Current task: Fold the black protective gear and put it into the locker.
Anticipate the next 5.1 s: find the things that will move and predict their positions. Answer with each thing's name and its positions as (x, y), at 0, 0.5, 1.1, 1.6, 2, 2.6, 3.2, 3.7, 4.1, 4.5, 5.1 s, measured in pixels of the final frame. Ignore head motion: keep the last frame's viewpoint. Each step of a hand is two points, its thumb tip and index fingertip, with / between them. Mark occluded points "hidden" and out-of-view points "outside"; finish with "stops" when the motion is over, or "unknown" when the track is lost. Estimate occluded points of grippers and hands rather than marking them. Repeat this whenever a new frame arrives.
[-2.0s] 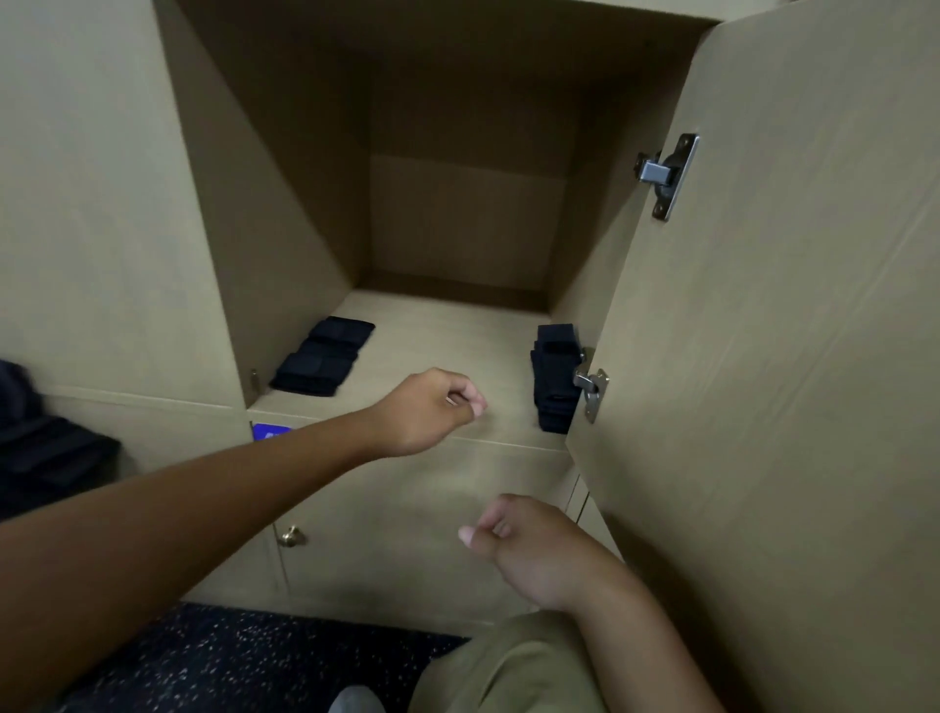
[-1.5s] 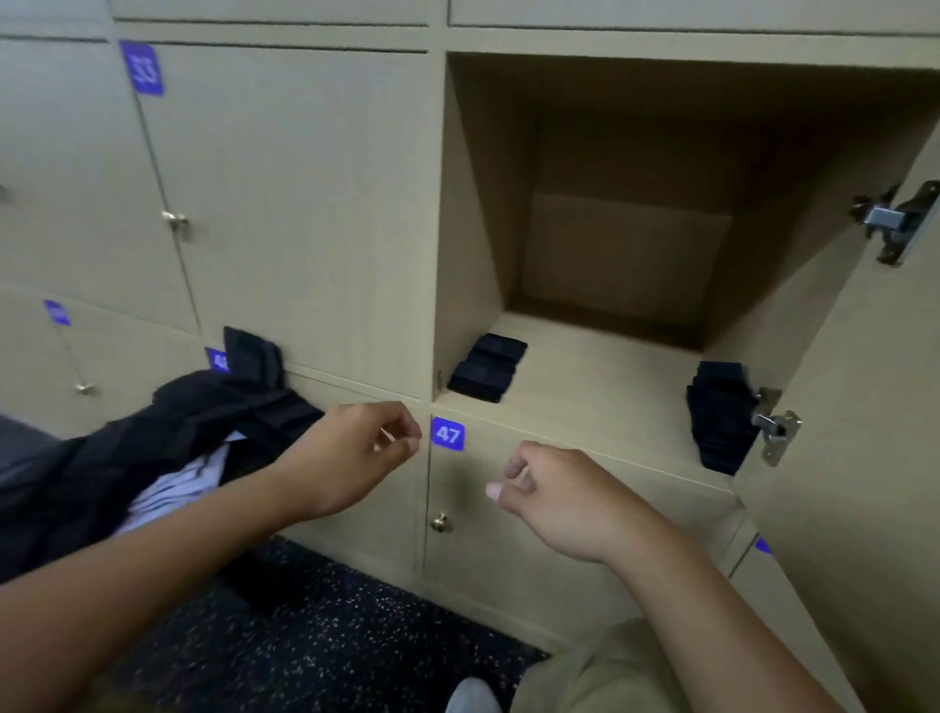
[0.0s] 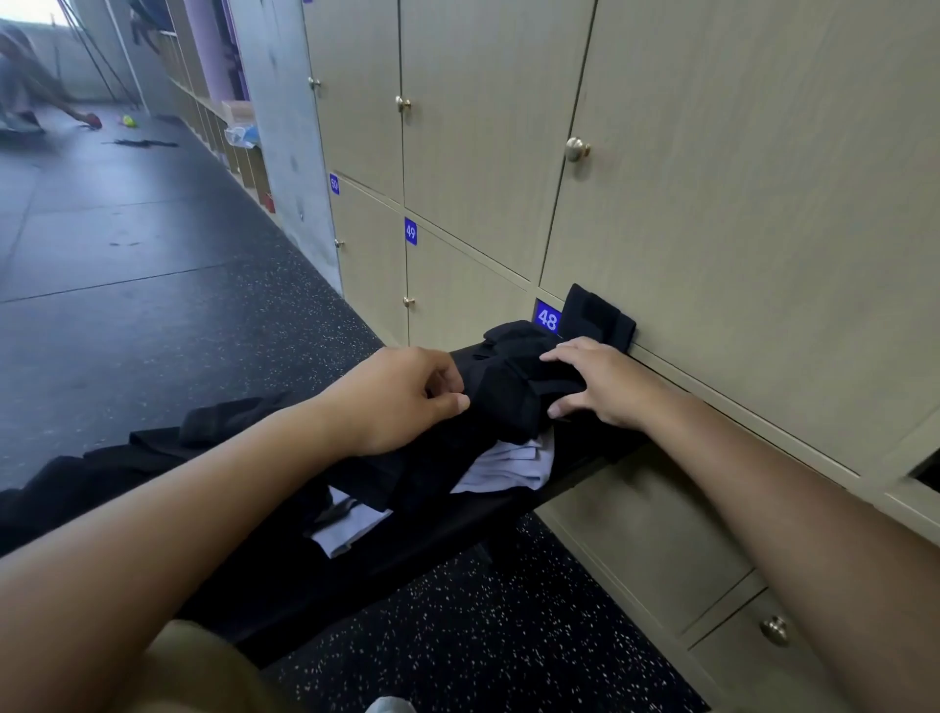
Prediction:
black folded wrist wrap: (596, 319) (596, 319) (555, 302) (415, 297) (274, 369) (321, 397) (451, 336) (678, 378) (902, 491) outside outside
black folded wrist wrap: hidden hidden hidden hidden (226, 478) (262, 494) (337, 421) (511, 427) (682, 479) (757, 522) (708, 505)
left hand: (464, 398)/(457, 396) (482, 400)/(475, 400) (451, 390)/(443, 395) (380, 323)/(383, 339) (217, 371)/(212, 387) (272, 396)/(278, 396) (315, 386)/(329, 392) (502, 413)/(497, 414) (685, 479)/(655, 453) (760, 521)/(756, 498) (709, 468)/(690, 456)
right hand: (548, 414)/(542, 357) (577, 386)/(561, 369) (591, 326)/(592, 319) (439, 339)/(436, 313) (337, 400)/(350, 383) (352, 402)/(357, 393) (452, 365)/(447, 359) (708, 397)/(692, 386) outside outside outside

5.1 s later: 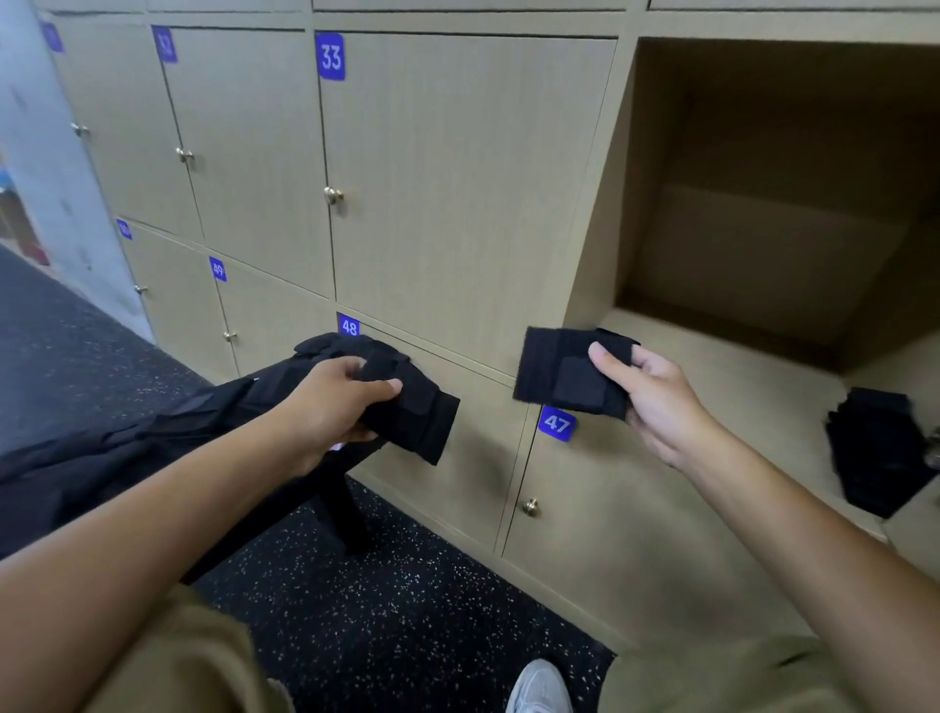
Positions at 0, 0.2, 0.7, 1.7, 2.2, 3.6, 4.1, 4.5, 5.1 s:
black folded wrist wrap: (573, 370) (550, 408) (547, 392) (614, 329) (610, 340) stops
black folded wrist wrap: (407, 406) (434, 420) (517, 432) (529, 384) (529, 387) (587, 396) (601, 351) (596, 357) (600, 366)
left hand: (400, 383)/(396, 381) (425, 395)/(425, 370) (518, 384)/(508, 389) (521, 375)/(522, 369) (521, 377)/(523, 369) (541, 383)/(529, 362) (541, 400)/(533, 392) (530, 395)/(522, 389) (406, 362)/(393, 360)
right hand: (591, 348)/(585, 346) (553, 356)/(553, 359) (556, 371)/(555, 374) (637, 331)/(642, 327) (625, 338)/(632, 340) (599, 391)/(612, 417) (618, 365)/(623, 359) (614, 366)/(623, 379) (485, 351)/(500, 367)

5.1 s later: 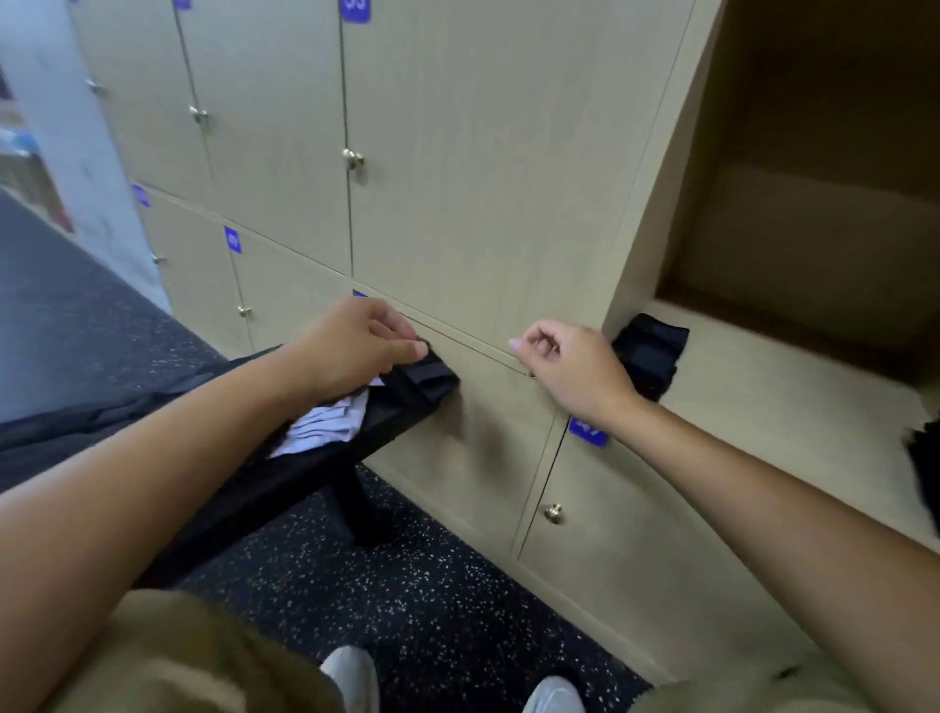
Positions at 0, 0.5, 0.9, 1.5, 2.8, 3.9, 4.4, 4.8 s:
black folded wrist wrap: hidden (392, 346) (392, 346) (384, 305) (430, 362) (536, 336) (542, 361) (632, 365)
black folded wrist wrap: hidden hidden hidden hidden hidden (505, 377) (488, 352) (542, 374)
left hand: (424, 349)/(410, 346) (309, 360)/(295, 358) (290, 369)/(278, 365) (290, 383)/(279, 377) (429, 353)/(437, 356) (492, 321)/(515, 333) (533, 359)/(522, 351) (527, 344)/(536, 365)
right hand: (515, 340)/(531, 361) (411, 376)/(420, 341) (389, 370)/(399, 327) (410, 316)/(419, 319) (460, 380)/(474, 308) (575, 360)/(548, 337) (569, 367)/(587, 356) (651, 376)/(637, 386)

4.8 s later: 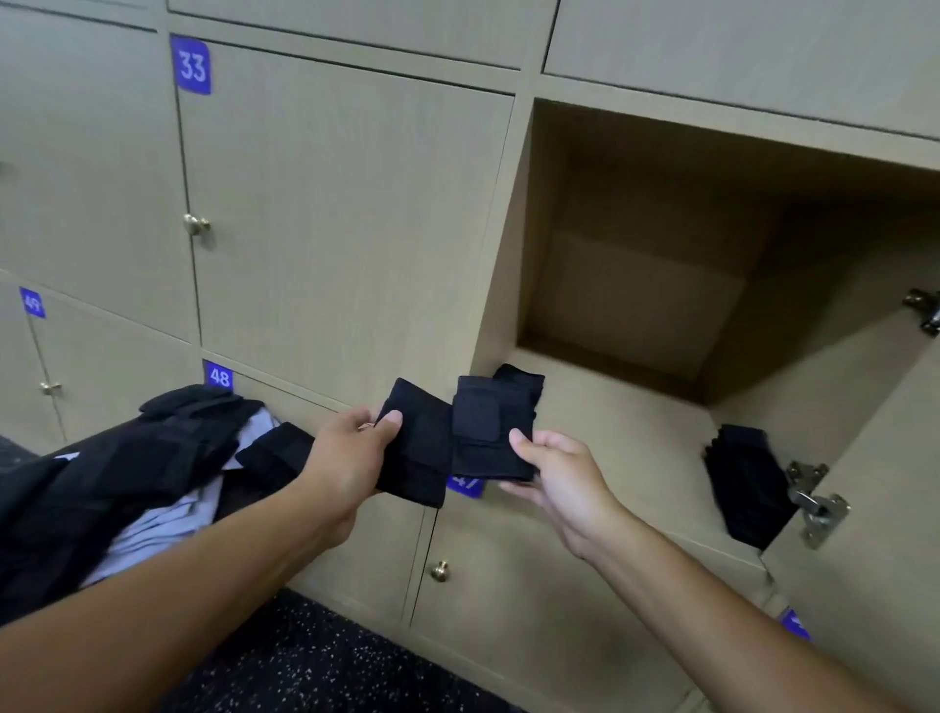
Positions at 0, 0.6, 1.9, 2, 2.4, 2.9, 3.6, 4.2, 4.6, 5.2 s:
black folded wrist wrap: (492, 428) (564, 383) (521, 375) stops
black folded wrist wrap: (413, 442) (457, 467) (453, 465) (451, 475) (447, 513) (463, 510) (520, 396) (506, 399) (501, 405) (501, 405)
left hand: (396, 416)/(407, 434) (443, 429)/(452, 445) (447, 429)/(451, 446) (450, 435)/(451, 448) (466, 463)/(448, 455) (449, 480)/(442, 466) (461, 462)/(452, 464) (437, 459)/(427, 463) (400, 468)/(393, 469) (232, 436)/(221, 436)
right hand: (511, 433)/(501, 442) (573, 388)/(571, 388) (542, 362)/(542, 379) (533, 363)/(528, 385) (472, 478)/(473, 485) (490, 480)/(500, 484) (550, 397)/(548, 396) (536, 397)/(547, 392) (507, 402)/(509, 405) (366, 463)/(370, 458)

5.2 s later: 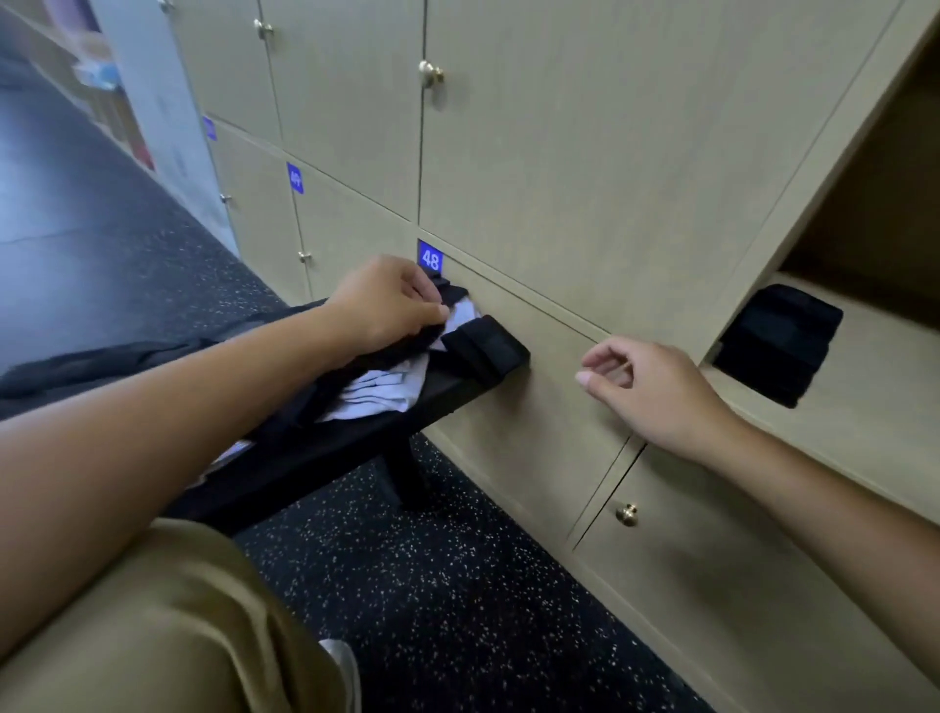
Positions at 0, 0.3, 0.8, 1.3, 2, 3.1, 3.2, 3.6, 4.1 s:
black folded wrist wrap: (486, 347) (486, 347) (486, 347) (486, 347) (486, 347) (527, 326) (566, 320) (698, 266) (680, 318)
bunch of black protective wraps: (389, 324) (389, 324) (376, 330) (350, 308) (314, 253) (423, 230) (442, 240) (556, 339) (586, 341)
left hand: (445, 313)/(434, 311) (386, 333)/(359, 289) (399, 362)/(369, 308) (366, 307)/(346, 285) (330, 236)/(308, 213) (429, 192)/(443, 203) (450, 213)/(458, 212) (583, 310)/(588, 305) (616, 287)/(642, 304)
right hand: (579, 374)/(583, 370) (505, 373)/(512, 362) (505, 380)/(510, 365) (513, 385)/(519, 371) (502, 375)/(508, 360) (544, 314)/(530, 296) (584, 304)/(575, 285) (731, 270)/(733, 233) (754, 341)/(718, 297)

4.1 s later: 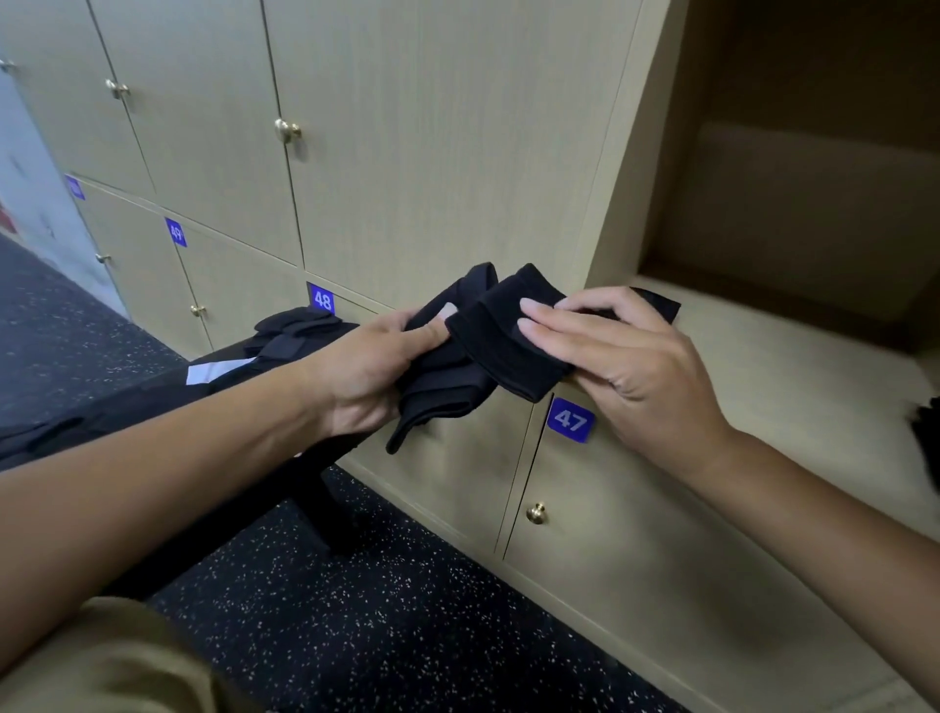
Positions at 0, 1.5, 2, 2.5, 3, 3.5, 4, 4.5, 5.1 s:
black folded wrist wrap: (514, 332) (663, 346) (643, 304) (635, 300) (655, 298) stops
black folded wrist wrap: hidden hidden hidden hidden hidden (593, 362) (634, 350) (655, 380) (757, 352)
bunch of black protective wraps: (441, 363) (487, 418) (496, 429) (495, 437) (491, 410) (486, 450) (477, 439) (524, 427) (532, 433)
left hand: (458, 313)/(488, 323) (515, 373)/(512, 384) (528, 383)/(531, 391) (528, 393)/(530, 398) (517, 366)/(518, 376) (524, 413)/(559, 369) (506, 410)/(518, 390) (531, 388)/(548, 389) (545, 374)/(564, 395)
right hand: (570, 344)/(534, 312) (688, 334)/(690, 321) (645, 290)/(661, 281) (646, 283)/(655, 278) (636, 311)/(634, 342) (607, 358)/(612, 349) (651, 343)/(655, 331) (671, 336)/(652, 332) (776, 356)/(783, 351)

